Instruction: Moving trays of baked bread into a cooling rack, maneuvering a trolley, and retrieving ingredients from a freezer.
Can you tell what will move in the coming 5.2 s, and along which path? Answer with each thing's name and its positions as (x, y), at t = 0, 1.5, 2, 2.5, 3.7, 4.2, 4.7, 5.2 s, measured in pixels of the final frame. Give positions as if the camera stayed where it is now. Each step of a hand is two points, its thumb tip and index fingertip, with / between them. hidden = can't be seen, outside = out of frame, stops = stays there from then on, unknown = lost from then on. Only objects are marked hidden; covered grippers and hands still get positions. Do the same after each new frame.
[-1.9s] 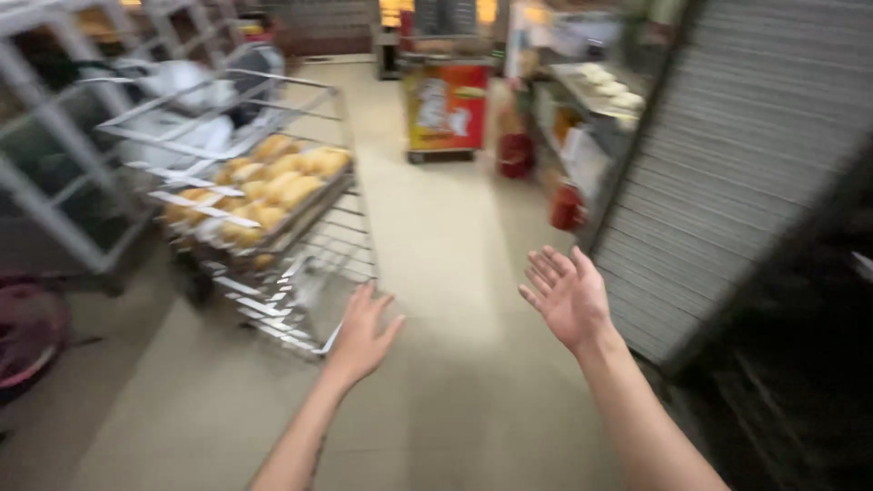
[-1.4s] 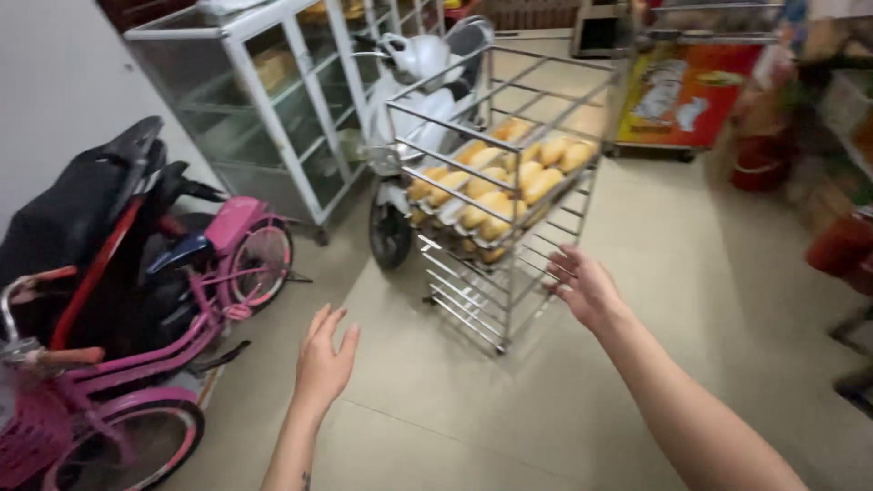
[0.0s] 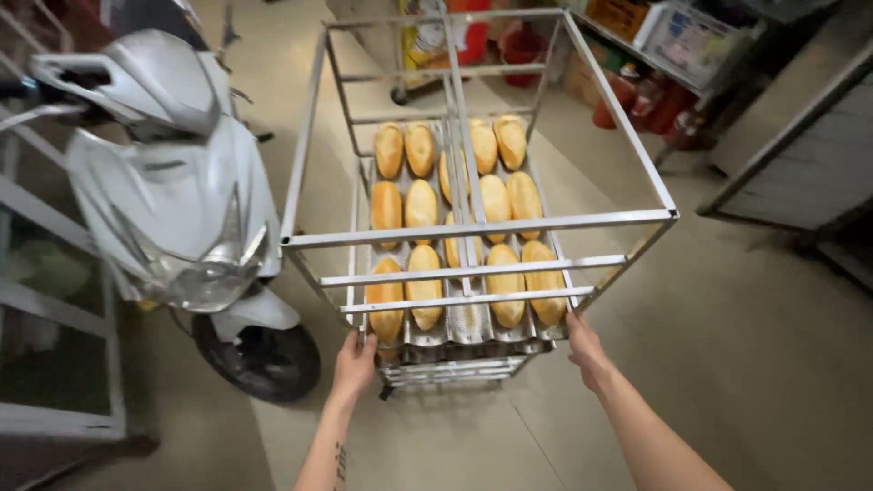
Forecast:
metal tray of baked bread rolls: (457, 225) outside outside outside outside outside outside outside
left hand: (375, 336)/(361, 328) outside unknown
right hand: (569, 310)/(574, 312) outside outside outside outside outside outside outside

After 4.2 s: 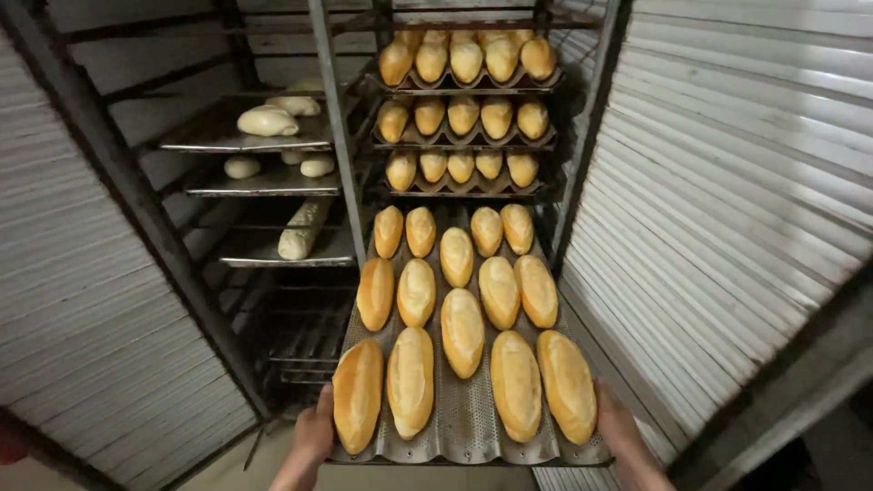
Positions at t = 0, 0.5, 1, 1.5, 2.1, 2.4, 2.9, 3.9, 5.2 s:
metal tray of baked bread rolls: (461, 327) (459, 264) (460, 256) (455, 222) (459, 217) (459, 216) (464, 219) hidden hidden
left hand: (327, 388)/(338, 427) (350, 314)/(358, 348) (356, 328)/(366, 345) (362, 273)/(379, 290) (383, 232)/(392, 253) (388, 222)/(394, 245) (387, 215)/(398, 253) outside/(187, 479) unknown
right hand: (601, 383)/(586, 386) (575, 315)/(558, 324) (578, 343)/(559, 352) (550, 280)/(538, 283) (546, 237)/(540, 245) (546, 227)/(543, 240) (545, 226)/(538, 247) (204, 398)/(155, 449) unknown

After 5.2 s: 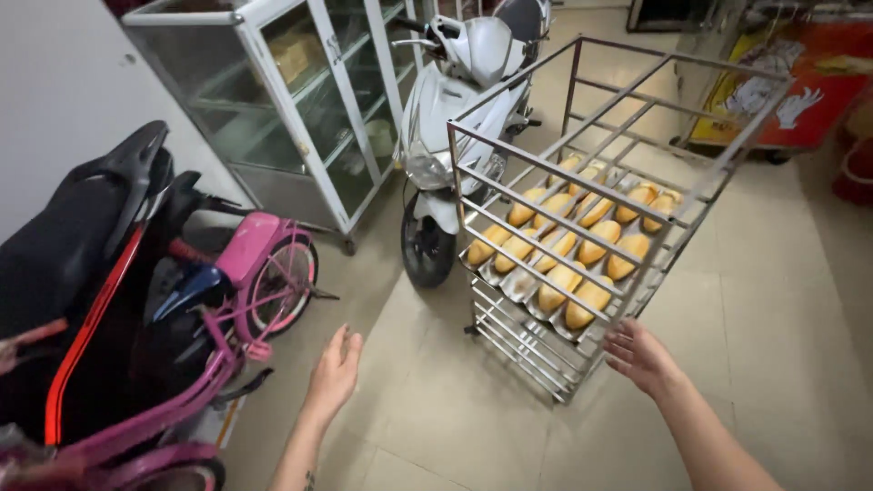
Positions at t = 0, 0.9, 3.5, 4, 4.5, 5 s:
metal tray of baked bread rolls: (573, 245) (563, 228) outside hidden hidden hidden
left hand: (358, 339)/(345, 326) (471, 260)/(469, 260) unknown
right hand: (622, 321)/(611, 328) (582, 323)/(602, 336) outside unknown

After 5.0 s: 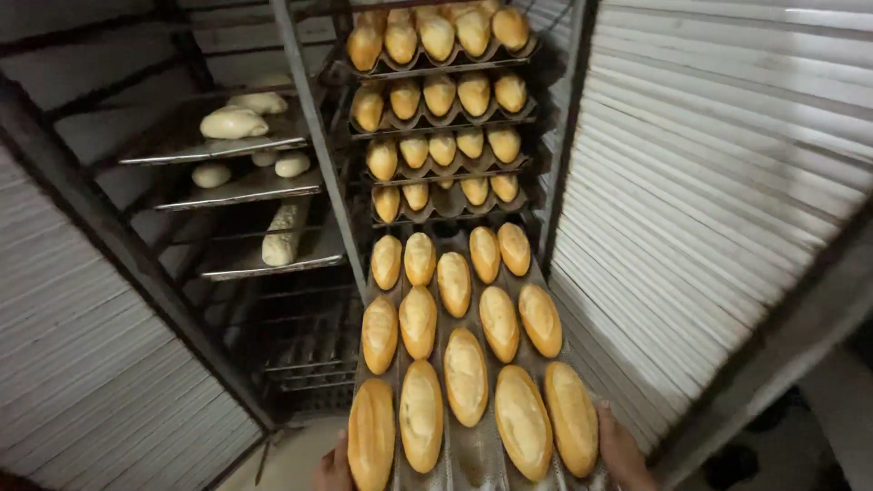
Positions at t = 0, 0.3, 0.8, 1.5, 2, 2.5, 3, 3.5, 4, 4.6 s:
metal tray of baked bread rolls: (464, 366) (455, 330) (455, 282) (454, 272) (454, 255) (453, 251) (455, 251) (454, 237) stops
ribbed metal cabinet door: (709, 218) (709, 218) (709, 218) (709, 218) (709, 218) (709, 218) (709, 218) (709, 218) (709, 218) (694, 257)
left hand: (343, 435)/(355, 451) (350, 392)/(362, 414) (367, 322)/(374, 347) (368, 332)/(382, 333) (375, 275)/(388, 278) (388, 237)/(387, 264) (388, 243)/(393, 265) (468, 245)/(456, 224) (547, 304)/(529, 271) (493, 410)/(479, 372)
right hand: (603, 407)/(588, 425) (581, 361)/(563, 371) (553, 304)/(540, 314) (554, 313)/(540, 316) (536, 260)/(522, 265) (531, 238)/(519, 253) (529, 238)/(525, 260) (476, 246)/(457, 251) (695, 288)/(680, 270) (862, 358)/(844, 348)

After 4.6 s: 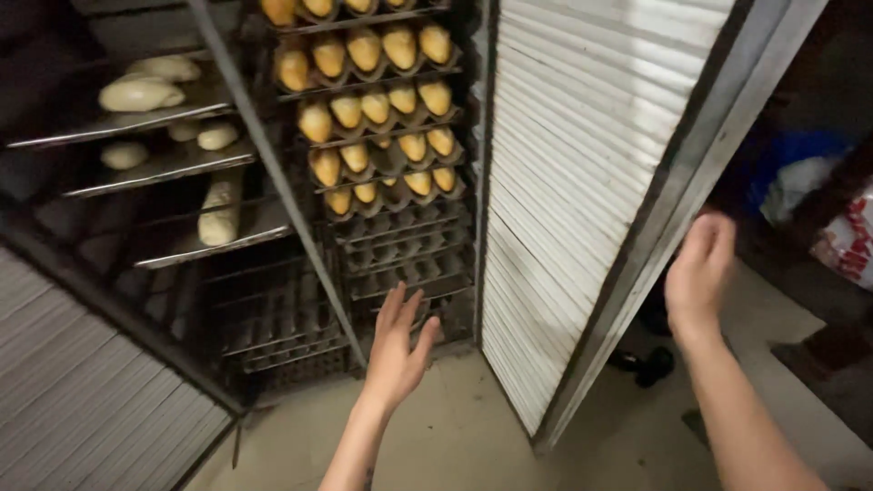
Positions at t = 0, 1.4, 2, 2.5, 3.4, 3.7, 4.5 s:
ribbed metal cabinet door: (600, 184) (370, 180) hidden hidden hidden hidden hidden
left hand: (435, 323)/(420, 296) (161, 340)/(137, 341) outside unknown
right hand: (699, 227)/(691, 224) (261, 197)/(285, 157) outside unknown

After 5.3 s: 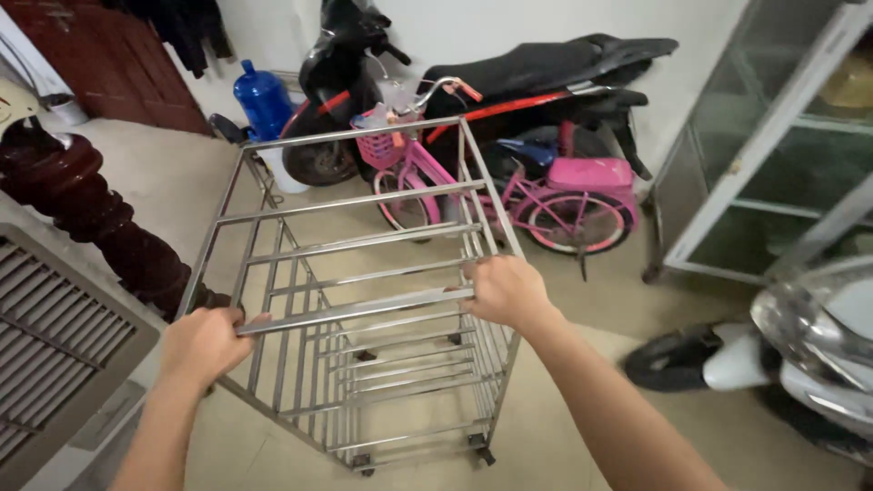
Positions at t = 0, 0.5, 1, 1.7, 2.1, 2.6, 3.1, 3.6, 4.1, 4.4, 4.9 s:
wheeled steel rack trolley: (375, 300) (311, 241) (276, 194) (240, 153) (216, 134) (201, 125) (170, 112) (137, 98) (97, 87) (74, 83) (39, 71)
left hand: (258, 326)/(237, 343) (215, 254)/(197, 271) (197, 204)/(192, 212) (191, 143)/(182, 152) (180, 118)/(172, 129) (167, 107)/(156, 119) (125, 86)/(119, 99) (79, 87)/(77, 98) (42, 75)/(38, 85) (19, 69)/(14, 79) outside
right hand: (461, 301)/(477, 281) (391, 214)/(399, 202) (347, 151)/(353, 144) (300, 92)/(304, 95) (271, 75)/(273, 76) (250, 65)/(252, 66) (212, 56)/(214, 58) (169, 42)/(177, 45) (122, 33)/(122, 33) (103, 35)/(100, 32) (65, 29)/(65, 29)

